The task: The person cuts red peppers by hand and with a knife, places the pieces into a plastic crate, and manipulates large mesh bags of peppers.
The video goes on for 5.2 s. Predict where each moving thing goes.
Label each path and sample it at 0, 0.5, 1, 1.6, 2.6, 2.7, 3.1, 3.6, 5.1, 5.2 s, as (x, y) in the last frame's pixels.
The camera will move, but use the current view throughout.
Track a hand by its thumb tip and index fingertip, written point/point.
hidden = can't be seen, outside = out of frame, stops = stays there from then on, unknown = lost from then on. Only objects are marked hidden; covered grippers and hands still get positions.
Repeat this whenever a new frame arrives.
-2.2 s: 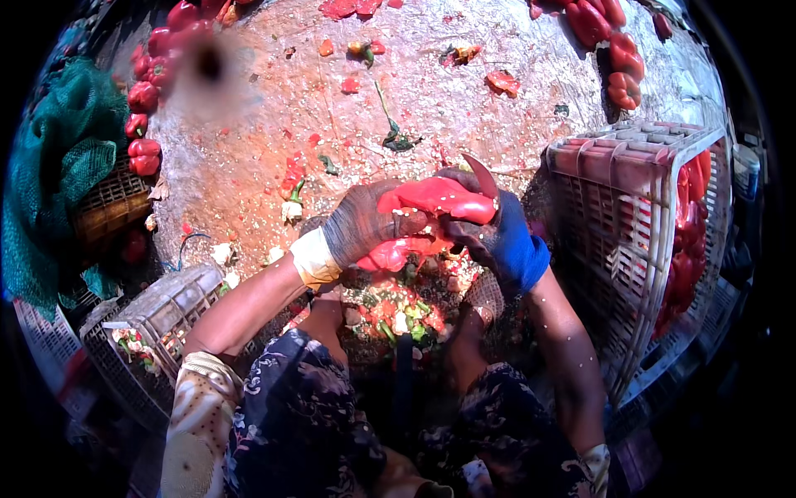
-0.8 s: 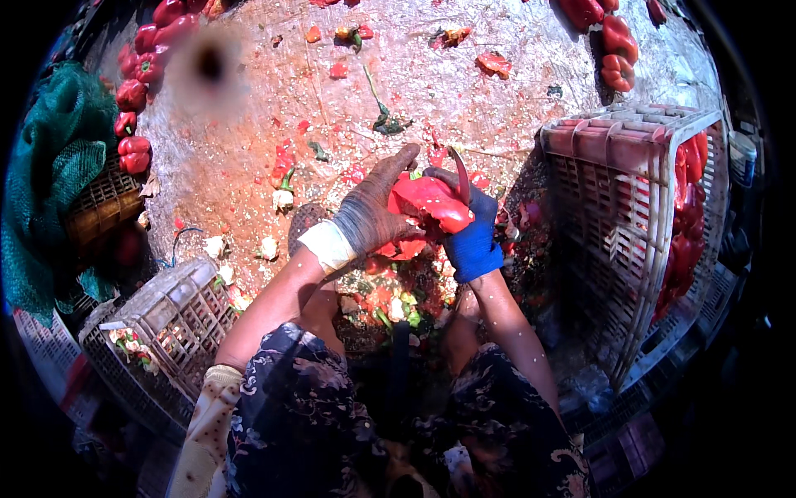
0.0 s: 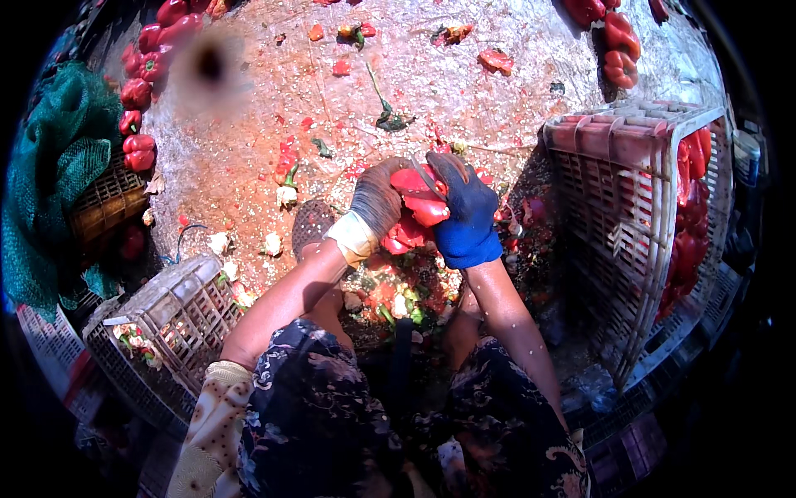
curved knife: (427, 178) (624, 173) (566, 195) (469, 179) (513, 138) (503, 138) (469, 116) (416, 149) (404, 208) (404, 214)
red bell pepper: (417, 205) (535, 192) (425, 172) (429, 194) hidden hidden hidden hidden hidden hidden
red bell pepper: (139, 152) (139, 152) (139, 152) (139, 152) (124, 153) (138, 149) (145, 144) (204, 122) (370, 130) (367, 125)
left hand: (407, 183)/(412, 169) (380, 166)/(372, 158) (400, 132)/(415, 115) (417, 142)/(419, 119) (145, 177)/(116, 158) (154, 157)/(126, 146) (161, 153)/(136, 135) (216, 141)/(195, 101) (399, 151)/(350, 103) (393, 143)/(347, 98)
right hand: (420, 194)/(431, 158) (473, 229)/(478, 193) (523, 188)/(557, 152) (428, 204)/(461, 154) (513, 143)/(467, 116) (502, 143)/(456, 121) (458, 121)/(430, 114) (382, 158)/(391, 138) (400, 225)/(419, 174) (402, 226)/(423, 174)

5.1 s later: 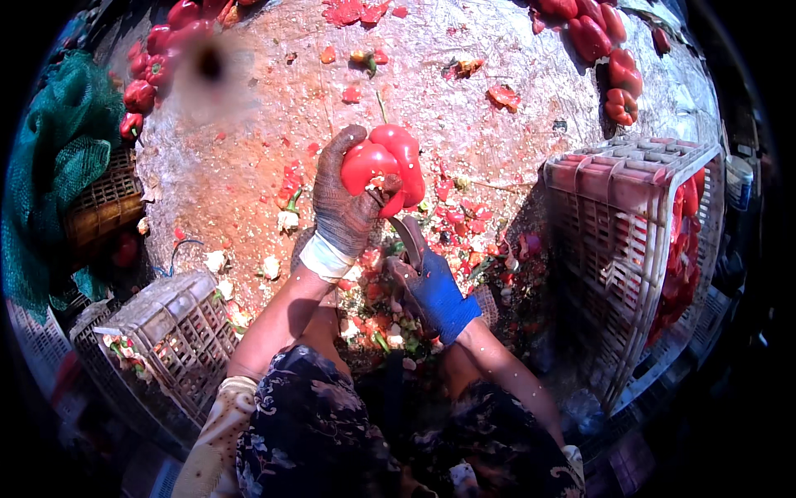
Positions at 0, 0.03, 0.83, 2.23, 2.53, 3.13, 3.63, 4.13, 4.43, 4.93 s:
curved knife: (408, 243) (408, 250) (486, 205) (501, 252) (495, 233) (492, 229) (695, 258) (550, 188) (471, 167) (507, 164)
red bell pepper: (383, 168) (380, 163) (416, 224) (488, 219) (463, 221) (447, 232) (704, 319) hidden hidden hidden
left hand: (409, 190)/(362, 136) (405, 182)/(360, 130) (372, 199)/(394, 186) (481, 221)/(462, 187) (449, 237)/(442, 183) (428, 218)/(423, 185) (256, 221)/(229, 176) (125, 314)/(97, 286) (217, 71)/(201, 50) outside
right hand: (403, 260)/(424, 210) (405, 261)/(428, 210) (444, 249)/(438, 208) (455, 261)/(506, 188) (460, 245)/(480, 203) (449, 246)/(466, 207) (572, 280)/(557, 233) (552, 166)/(499, 140) (463, 184)/(432, 182) (477, 178)/(461, 180)

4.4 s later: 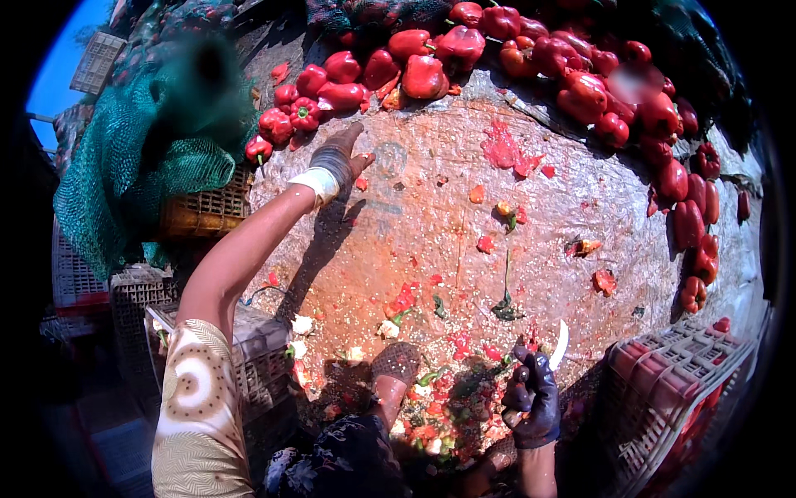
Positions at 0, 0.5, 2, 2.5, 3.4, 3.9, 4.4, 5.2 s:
curved knife: (558, 349) (585, 349) (577, 363) (566, 384) (569, 395) (575, 398) (565, 402) hidden
red bell pepper: (423, 77) (430, 80) (538, 355) (522, 374) (506, 397) (518, 405) (507, 411) (561, 448)
left hand: (367, 157)/(355, 125) (432, 86)/(406, 71) (522, 372)/(519, 317) (507, 388)/(514, 349) (465, 393)/(485, 349) (489, 395)/(531, 341) (477, 398)/(509, 367) (540, 447)/(560, 414)
right hand: (547, 361)/(524, 352) (559, 357)/(545, 351) (529, 379)/(529, 379) (526, 403)/(520, 398) (513, 441)/(516, 406) (522, 438)/(516, 421) (532, 431)/(522, 416) (524, 470)/(565, 426)

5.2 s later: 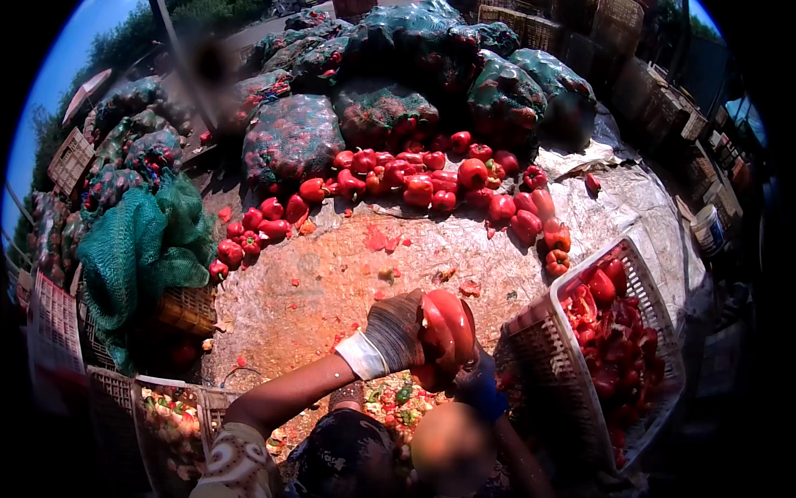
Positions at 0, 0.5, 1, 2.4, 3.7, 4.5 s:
curved knife: hidden hidden hidden hidden (660, 344) (674, 441)
red bell pepper: (445, 336) (486, 351) (472, 338) (576, 304) stops
left hand: (434, 343)/(427, 314) (449, 346)/(436, 323) (449, 344)/(439, 317) (150, 398)/(137, 384) (342, 276)/(350, 268) (604, 398)/(625, 390)
right hand: (439, 367)/(449, 335) (462, 368)/(467, 337) (465, 364)/(462, 365) (578, 333)/(583, 318) (641, 363)/(648, 348) (660, 439)/(669, 428)

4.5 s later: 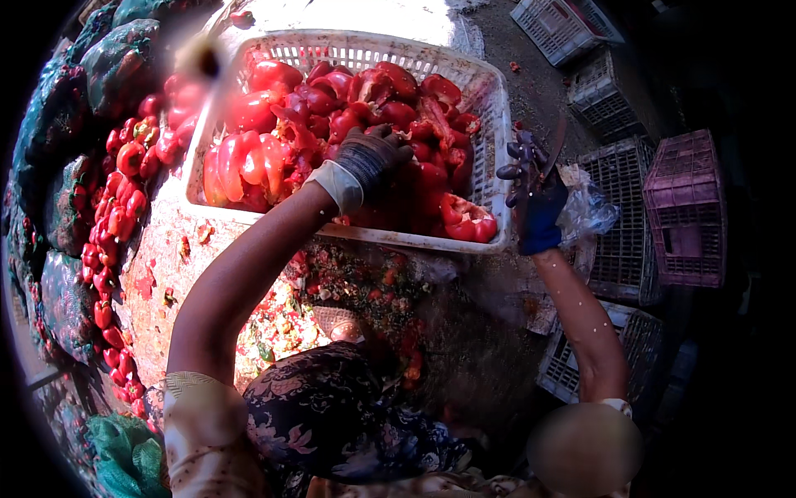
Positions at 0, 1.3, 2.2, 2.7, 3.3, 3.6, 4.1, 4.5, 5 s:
curved knife: (553, 147) (523, 205) (522, 212) (526, 180) (527, 175) (527, 169) (529, 200) (527, 173) (561, 205)
white plastic crate of cut peppers: (348, 143) (412, 134) (403, 134) (396, 128) (375, 140) (364, 146) (362, 154) (364, 146) (341, 158)
left hand: (391, 182)/(409, 149) (450, 217)/(462, 190) (464, 144)/(461, 121) (438, 130)/(445, 107) (410, 113)/(417, 88) (319, 138)/(315, 95) (331, 192)/(337, 148) (281, 136)/(286, 96) (274, 136)/(264, 98)
right hand: (525, 161)/(526, 137) (508, 187)/(515, 174) (509, 194)/(515, 178) (516, 189)/(517, 174) (504, 194)/(519, 170) (507, 187)/(522, 164) (513, 192)/(522, 172) (512, 187)/(519, 164) (533, 201)/(542, 184)

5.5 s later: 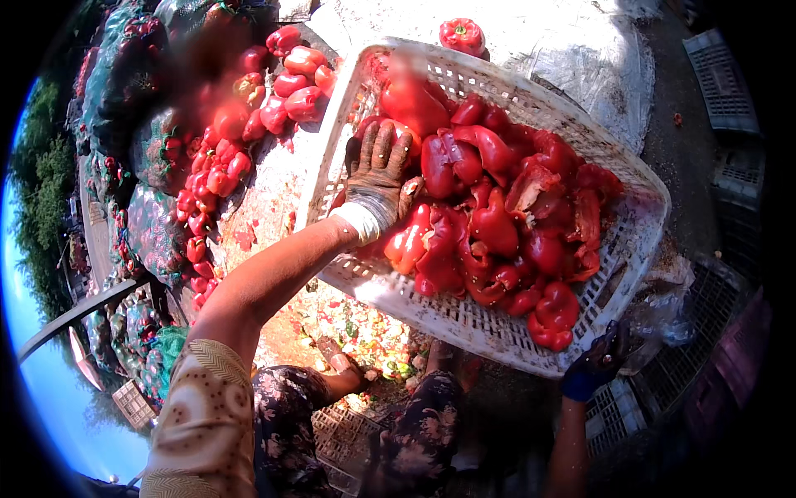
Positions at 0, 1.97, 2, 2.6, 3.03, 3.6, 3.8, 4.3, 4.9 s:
curved knife: (618, 349) (322, 26) (324, 25) (259, 160) (172, 37) (153, 85) (160, 75) (173, 49) (133, 148)
white plastic crate of cut peppers: (485, 209) (415, 137) stops
green mesh bag of peppers: hidden hidden hidden hidden (110, 79) (110, 69) (118, 61) (106, 66) (64, 185)
red bell pepper: hidden (182, 97) (186, 98) (206, 198) (133, 252) hidden hidden hidden hidden
red bell pepper: hidden (296, 105) (296, 105) (264, 187) (130, 164) hidden hidden hidden hidden
left hand: (417, 182)/(404, 132) (238, 129)/(234, 107) (241, 129)/(238, 107) (231, 237)/(237, 211) (166, 132)/(164, 117) (167, 37)/(157, 30) (165, 35)/(154, 40) (154, 36)/(158, 45) (99, 240)/(107, 242)
right hand: (608, 340)/(623, 325) (308, 44)/(319, 39) (310, 41)/(320, 38) (255, 172)/(260, 174) (157, 64)/(172, 63) (129, 107)/(140, 112) (139, 90)/(149, 97) (150, 75)/(162, 81) (129, 175)/(148, 172)

